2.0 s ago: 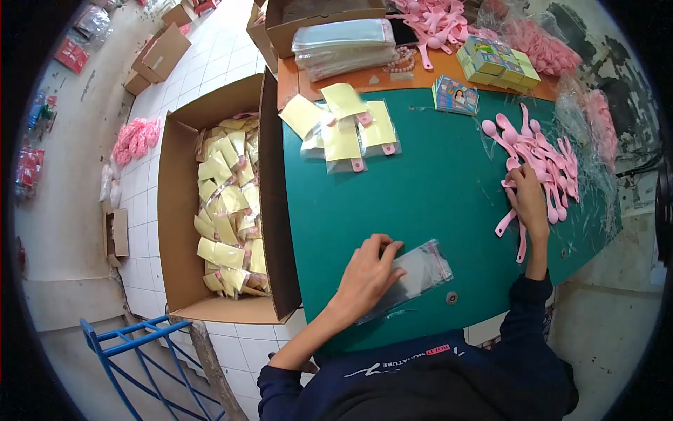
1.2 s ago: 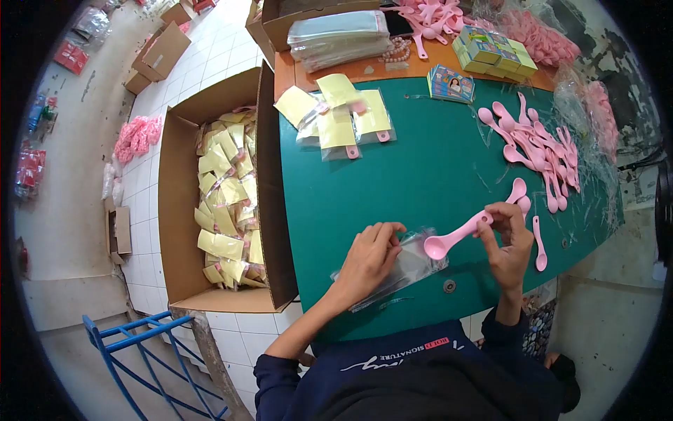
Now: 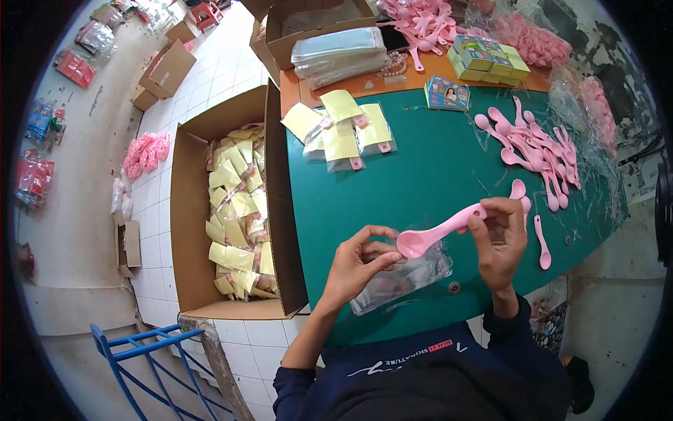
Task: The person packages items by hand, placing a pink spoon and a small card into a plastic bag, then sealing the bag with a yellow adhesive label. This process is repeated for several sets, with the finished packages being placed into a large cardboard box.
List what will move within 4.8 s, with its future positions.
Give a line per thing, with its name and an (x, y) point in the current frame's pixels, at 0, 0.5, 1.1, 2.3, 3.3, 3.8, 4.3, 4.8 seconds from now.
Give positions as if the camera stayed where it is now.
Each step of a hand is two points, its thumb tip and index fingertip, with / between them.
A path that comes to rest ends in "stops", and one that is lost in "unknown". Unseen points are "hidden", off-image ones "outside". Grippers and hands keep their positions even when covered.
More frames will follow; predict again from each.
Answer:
pink plastic spoon: (442, 230) (407, 226) (352, 244) (403, 251) hidden hidden (393, 242) (400, 245)
clear plastic bag: (397, 268) (394, 238) (357, 233) (408, 242) (385, 217) (381, 227) stops
picture card with yellow back: hidden (442, 82) (447, 92) (397, 240) (382, 201) (378, 218) (378, 211) (382, 216)
left hand: (396, 253)/(393, 234) (385, 217)/(396, 207) (335, 215)/(359, 218) (368, 256)/(358, 210) (371, 273)/(359, 239) (375, 266)/(365, 231) (375, 261)/(388, 255) (382, 270)/(380, 258)
right hand: (472, 218)/(483, 202) (427, 215)/(431, 200) (459, 88)/(464, 80) (425, 232)/(431, 226) (384, 272)/(383, 260) (387, 291)/(390, 282) (520, 165)/(527, 133) (406, 257)/(409, 247)

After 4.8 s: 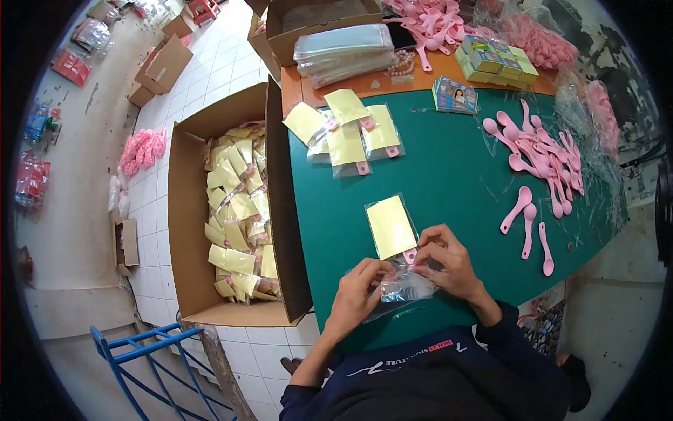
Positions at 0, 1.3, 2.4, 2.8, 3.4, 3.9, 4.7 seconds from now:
pink plastic spoon: (409, 255) (385, 183) (378, 168) stops
pink plastic spoon: (516, 209) (516, 209) (462, 231) (438, 260) (387, 273) (381, 265) (399, 278)
clear plastic bag: (394, 234) (369, 156) (366, 144) stops
clear plastic bag: hidden (404, 281) (412, 274) (423, 281) (403, 252) (387, 253) (417, 269)
picture card with yellow back: (391, 226) (367, 149) (365, 138) stops
picture card with yellow back: hidden (461, 102) (461, 102) (461, 102) (456, 95) (449, 187) (440, 256)
left hand: (390, 281)/(388, 268) (372, 206)/(363, 178) (423, 262)/(419, 236) (432, 261)/(437, 235) (379, 232)/(402, 234) (380, 226)/(399, 230) (404, 248)/(413, 246)
right hand: (414, 268)/(418, 258) (483, 223)/(471, 203) (487, 228)/(497, 205) (464, 240)/(463, 219) (467, 90)/(477, 84) (472, 167)/(465, 158) (450, 243)/(451, 226)

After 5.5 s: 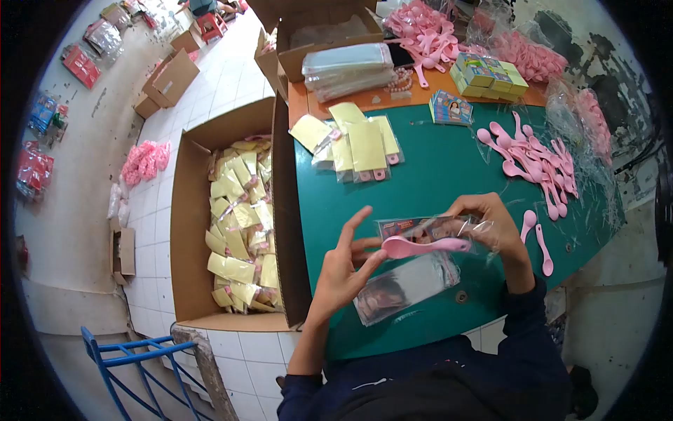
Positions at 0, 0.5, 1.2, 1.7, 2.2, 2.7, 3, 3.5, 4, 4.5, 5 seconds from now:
pink plastic spoon: (425, 246) (408, 278) (401, 291) (403, 280) (405, 285) (403, 288) (402, 288) (404, 203) (398, 115) stops
pink plastic spoon: (527, 225) (527, 225) (527, 225) (527, 225) (527, 225) (527, 225) (527, 225) (527, 225) (510, 238) (472, 244) (461, 251)
clear plastic bag: (431, 236) (388, 260) (386, 268) (385, 264) (385, 266) (381, 264) (380, 262) (365, 121) (379, 108) stops
clear plastic bag: hidden hidden hidden hidden hidden hidden hidden (409, 276) (424, 278) (413, 286) (409, 273)
picture card with yellow back: (416, 232) (382, 252) (384, 260) (382, 252) (382, 257) (378, 257) (377, 256) (364, 117) (375, 106) stops
left hand: (380, 253)/(364, 211) (381, 317)/(367, 285) (388, 301)/(365, 270) (390, 302)/(393, 295) (382, 310)/(380, 299) (379, 300)/(372, 293) (375, 297)/(369, 287) (387, 224)/(374, 197) (418, 266)/(415, 256) (411, 261)/(406, 258) (403, 265)/(400, 257)
right hand: (446, 231)/(442, 219) (415, 319)/(411, 304) (418, 334)/(417, 322) (481, 248)/(486, 214) (414, 296)/(414, 286) (409, 281)/(411, 278) (407, 279)/(405, 264) (498, 209)/(492, 185) (511, 243)/(508, 230) (486, 236)/(486, 225) (473, 242)/(474, 234)

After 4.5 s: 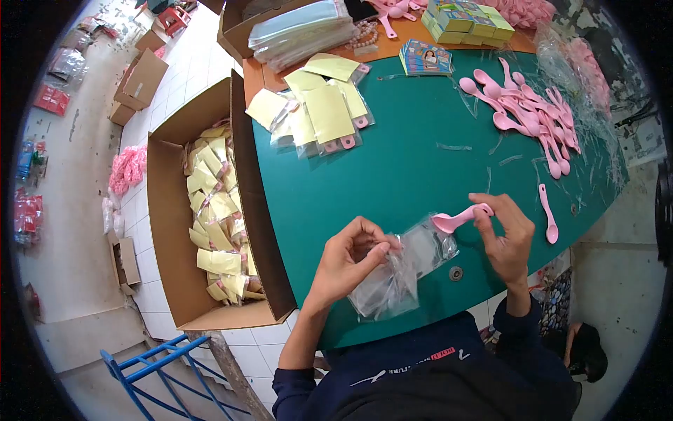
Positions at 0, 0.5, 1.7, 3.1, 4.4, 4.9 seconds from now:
pink plastic spoon: (462, 218) (448, 228) (426, 206) (372, 237) (391, 256) (384, 255)
clear plastic bag: (389, 279) (381, 265) (388, 247) (380, 224) (401, 262) (389, 249)
picture card with yellow back: (428, 60) (428, 60) (428, 60) (426, 148) (418, 220) (399, 216)
left hand: (388, 244)/(383, 240) (378, 251)/(374, 241) (385, 230)/(399, 218) (369, 189)/(386, 189) (393, 221)/(398, 194) (390, 220)/(362, 165)
right hand: (478, 209)/(477, 195) (462, 217)/(463, 206) (447, 182)/(470, 157) (460, 112)/(449, 100) (426, 204)/(426, 190) (397, 226)/(398, 204)

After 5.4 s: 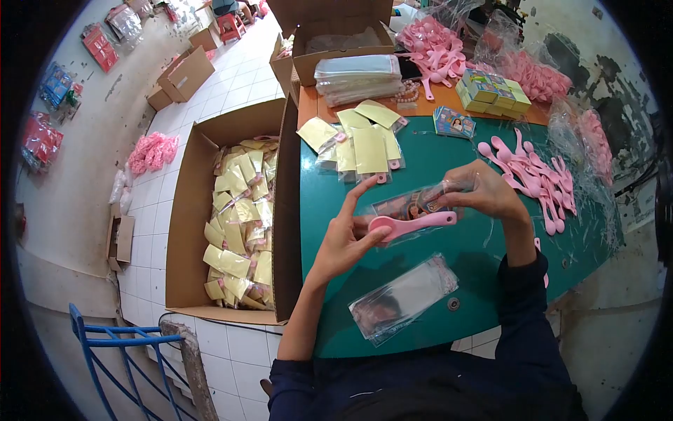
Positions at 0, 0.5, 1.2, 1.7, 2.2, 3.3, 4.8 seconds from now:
pink plastic spoon: (412, 224) hidden hidden hidden (402, 260) (405, 275) (362, 169)
pink plastic spoon: (540, 258) (540, 258) (540, 258) (540, 258) (540, 258) (540, 258) (499, 234)
clear plastic bag: (419, 210) (392, 232) (392, 237) (391, 237) (390, 239) (386, 252) (350, 151)
clear plastic bag: (404, 299) (404, 299) (404, 299) (404, 299) (404, 299) (404, 299) (422, 273)
picture card with yellow back: (410, 207) (388, 221) (389, 227) (389, 228) (388, 229) (385, 242) (349, 144)
left hand: (388, 227)/(369, 180) (384, 271)/(374, 240) (385, 277)/(377, 244) (383, 277)/(374, 244) (381, 275)/(379, 248) (381, 279)/(377, 275) (414, 270)/(411, 258)
right hand: (440, 203)/(451, 201) (413, 277)/(407, 257) (409, 291)/(411, 282) (398, 293)/(398, 280) (453, 263)/(451, 254) (411, 263)/(412, 262) (511, 226)/(513, 221)

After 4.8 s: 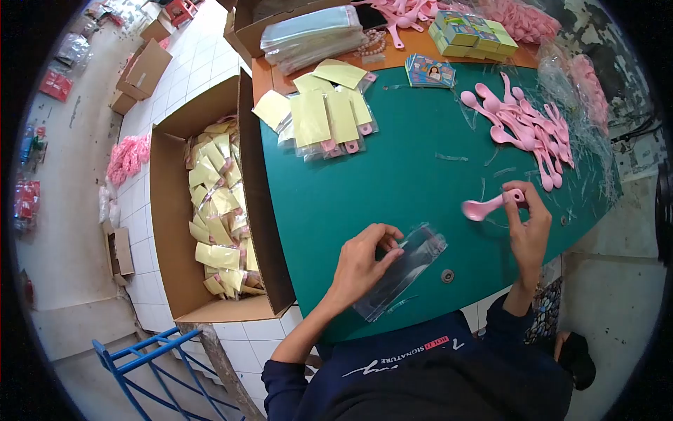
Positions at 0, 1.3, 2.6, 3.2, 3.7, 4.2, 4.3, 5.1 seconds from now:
pink plastic spoon: (492, 204) (388, 249) (373, 233) (386, 239) (392, 228) (391, 221) (390, 219) (388, 209)
clear plastic bag: (404, 269) (391, 246) (380, 217) (395, 227) (397, 213) (375, 198) (375, 197) (382, 188)
picture card with yellow back: (432, 73) (432, 73) (426, 185) (407, 212) (394, 208) (376, 186) (376, 185) (380, 178)
left hand: (400, 251)/(395, 238) (385, 230)/(405, 224) (374, 188)/(387, 190) (389, 215)/(364, 163) (354, 228)/(333, 181) (360, 244)/(342, 214) (363, 242)/(349, 214) (389, 232)/(357, 191)
right hand: (506, 198)/(508, 190) (479, 215)/(425, 187) (448, 166)/(440, 155) (403, 214)/(406, 201) (422, 198)/(420, 188) (387, 250)/(381, 235) (383, 247)/(379, 236) (394, 186)/(384, 177)

